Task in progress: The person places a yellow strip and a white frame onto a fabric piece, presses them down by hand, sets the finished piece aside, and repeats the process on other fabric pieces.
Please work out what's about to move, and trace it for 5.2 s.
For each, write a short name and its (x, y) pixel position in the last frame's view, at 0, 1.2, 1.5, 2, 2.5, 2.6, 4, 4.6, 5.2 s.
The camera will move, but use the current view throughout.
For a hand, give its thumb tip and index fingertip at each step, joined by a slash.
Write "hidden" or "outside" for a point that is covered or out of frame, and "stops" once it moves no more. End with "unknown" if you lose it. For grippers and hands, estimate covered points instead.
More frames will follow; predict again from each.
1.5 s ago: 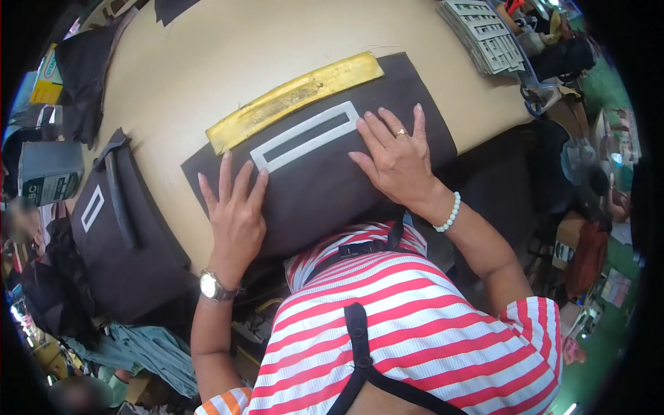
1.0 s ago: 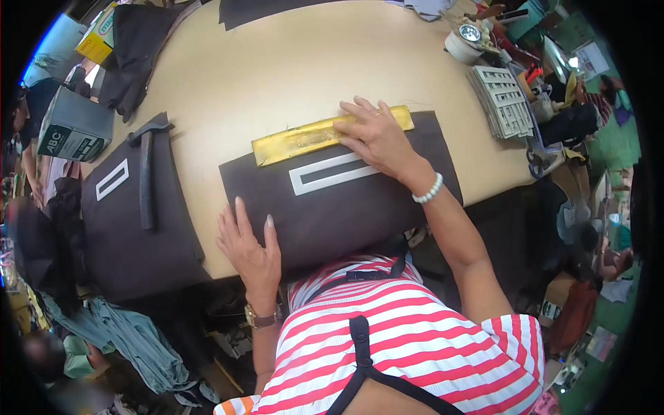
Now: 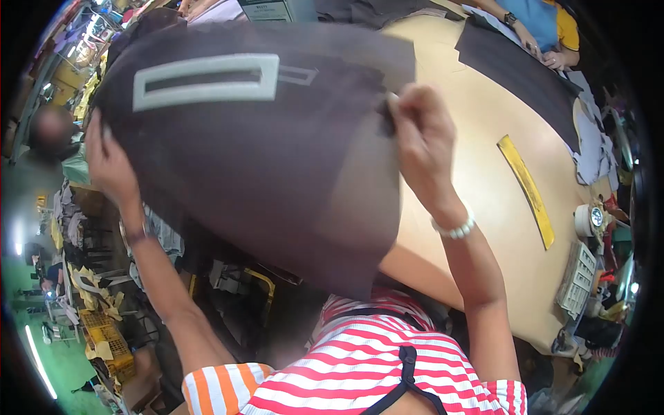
dark fabric piece: (254, 161) (291, 126) (298, 124) (296, 128) (318, 126) stops
white rectangular frame: (204, 81) (285, 69) (296, 71) stops
hammer: hidden hidden hidden (351, 93) (357, 61) (287, 88) (329, 105) stops
left hand: (104, 130)/(98, 110) (236, 62)/(231, 51) (299, 64)/(282, 52) (312, 71)/(283, 51) (309, 72)/(285, 53) (305, 78)/(284, 55) (306, 56)/(295, 31) (406, 192)/(406, 161) (409, 200)/(412, 167)
right hand: (397, 101)/(400, 105) (358, 100)/(361, 83) (365, 100)/(377, 77) (348, 92)/(372, 60) (341, 84)/(357, 47) (283, 125)/(281, 82) (496, 339)/(504, 342) (489, 314)/(501, 316) (501, 340)/(508, 334)

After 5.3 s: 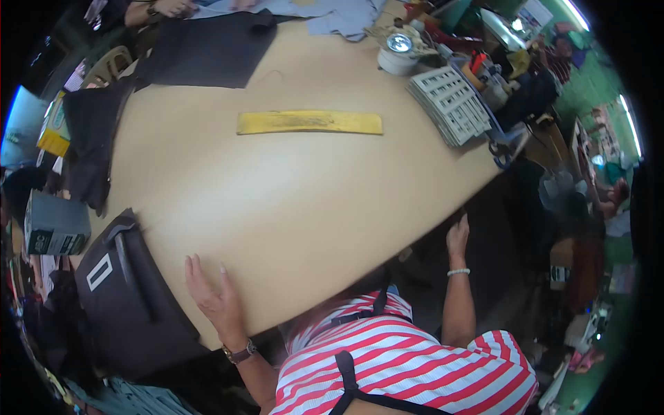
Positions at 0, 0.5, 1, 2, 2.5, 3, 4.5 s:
yellow strip: (310, 122) (310, 122) (310, 122) (310, 122) (310, 122) (310, 122) (291, 207)
dark fabric piece: hidden (475, 218) (310, 229) (299, 255) stops
left hand: (219, 271)/(193, 255) (303, 275)/(272, 237) (245, 284)/(258, 254) (245, 332)/(234, 319) (330, 301)/(327, 258) (347, 304)/(336, 269) (240, 265)/(216, 245)
right hand: (456, 218)/(458, 206) (488, 172)/(487, 152) (251, 172)/(254, 135) (362, 229)/(369, 185) (354, 230)/(357, 185) (315, 134)/(318, 107) (367, 185)/(368, 170)

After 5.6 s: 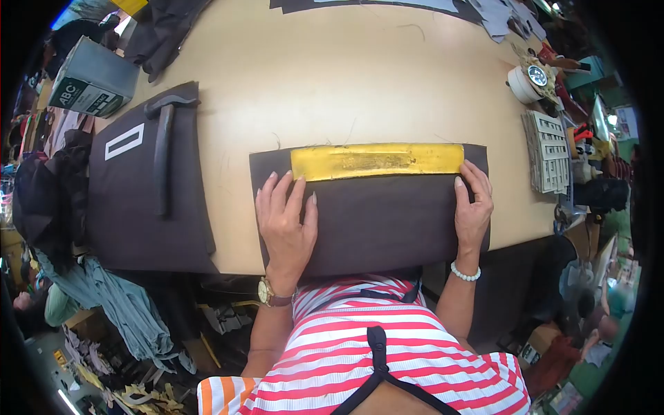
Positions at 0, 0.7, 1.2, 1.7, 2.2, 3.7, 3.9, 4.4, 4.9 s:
yellow strip: (378, 160) (381, 160) (383, 160) (379, 160) (380, 160) (391, 158) stops
left hand: (309, 200)/(301, 179) (308, 199)/(303, 177) (307, 200)/(303, 177) (308, 199)/(302, 178) (308, 199)/(303, 178) (320, 193)/(332, 164) stops

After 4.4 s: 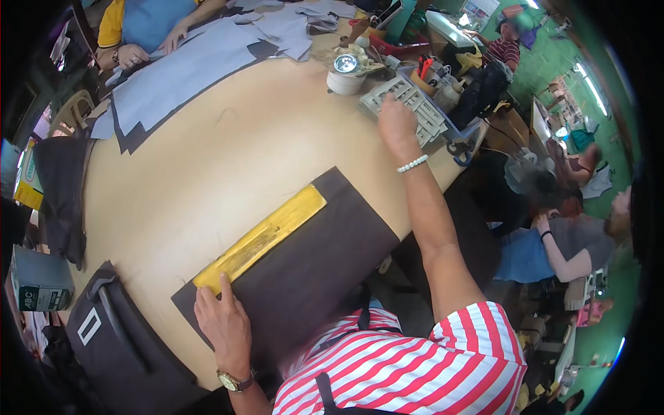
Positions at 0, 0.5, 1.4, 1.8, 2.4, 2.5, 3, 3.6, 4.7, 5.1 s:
white rectangular frame: hidden hidden (421, 74) (308, 220) (273, 264) stops
left hand: (229, 300)/(220, 275) (227, 298)/(219, 274) (227, 301)/(220, 275) (213, 288)/(217, 274) (229, 295)/(214, 273) (231, 296)/(213, 272) (233, 296)/(215, 275) (231, 298)/(214, 273) (238, 315)/(243, 292) (234, 318)/(246, 295)
right hand: (386, 107)/(390, 104) (384, 111)/(386, 113) (435, 90)/(435, 76) (347, 193)/(339, 186) (292, 233)/(286, 220) (292, 232)/(287, 219) (306, 235)/(309, 214) (304, 236)/(310, 212) (275, 299)/(278, 241) (305, 246)/(315, 212)

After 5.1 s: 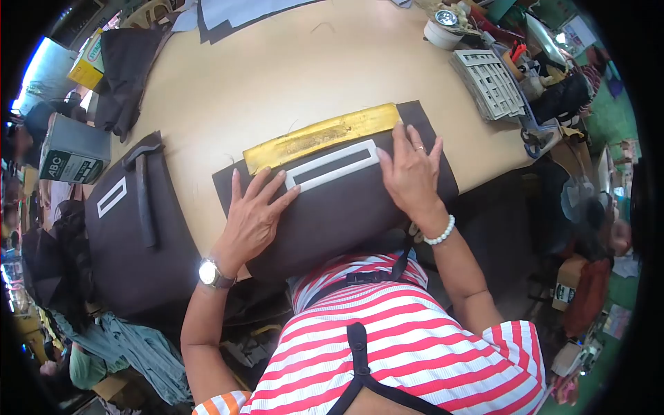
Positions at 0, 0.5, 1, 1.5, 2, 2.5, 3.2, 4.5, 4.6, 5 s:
yellow strip: (322, 136) (322, 136) (317, 137) (430, 101) (471, 112) stops
hammer: (143, 194) (143, 194) (143, 194) (143, 194) (143, 194) hidden hidden (137, 166) (138, 167) (183, 138)
dark fabric piece: (332, 207) (332, 207) (332, 207) (332, 207) (262, 217) (140, 280) (147, 231) (159, 233) (158, 231) (148, 238)
white rectangular frame: (332, 168) (332, 168) (332, 168) (332, 168) (241, 189) (87, 237) (114, 195) stops
left hand: (273, 209)/(295, 187) (270, 216)/(289, 189) (276, 208)/(271, 187) (252, 218)/(217, 208) (167, 270)/(162, 270) (63, 292)/(62, 278) (90, 228)/(85, 212) (131, 188)/(117, 183) (132, 188)/(117, 182) (133, 177)/(108, 179)
right hand: (373, 156)/(392, 127) (357, 195)/(366, 168) (367, 123)/(374, 109) (427, 109)/(432, 98) (366, 121)/(374, 125) (146, 203)/(123, 180) (158, 189)/(155, 158) (137, 183)/(141, 140) (134, 184)/(140, 144) (161, 129)/(168, 102)

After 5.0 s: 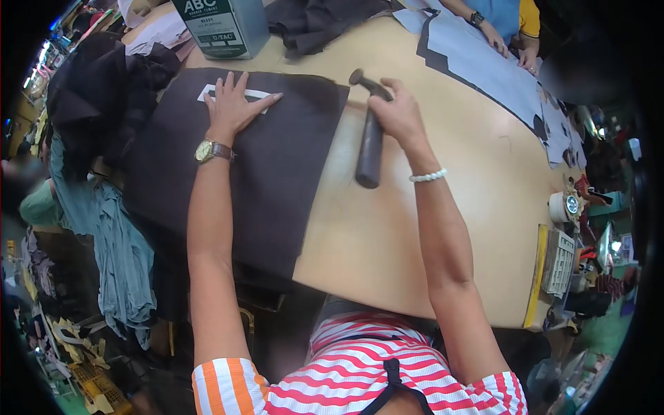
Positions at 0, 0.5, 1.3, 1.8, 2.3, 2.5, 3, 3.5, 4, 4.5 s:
hammer: (372, 127) (277, 164) (320, 150) stops
dark fabric piece: hidden hidden hidden hidden hidden (481, 377) (520, 311) (458, 249) (441, 272) (455, 269)
left hand: (277, 100)/(242, 74) (254, 103)/(246, 76) (225, 89)/(234, 76) (231, 89)/(230, 78) (298, 81)/(293, 53) (356, 102)/(357, 68) (484, 340)/(498, 281) (389, 206)/(385, 181) (368, 254)/(378, 237) (435, 323)/(468, 286)
right hand: (366, 99)/(381, 81) (272, 130)/(272, 100) (492, 318)/(493, 319) (476, 323)/(492, 319) (491, 337)/(492, 333) (500, 338)/(497, 336) (546, 311)/(554, 302) (480, 231)/(501, 216) (480, 297)/(503, 283) (525, 305)/(537, 305)

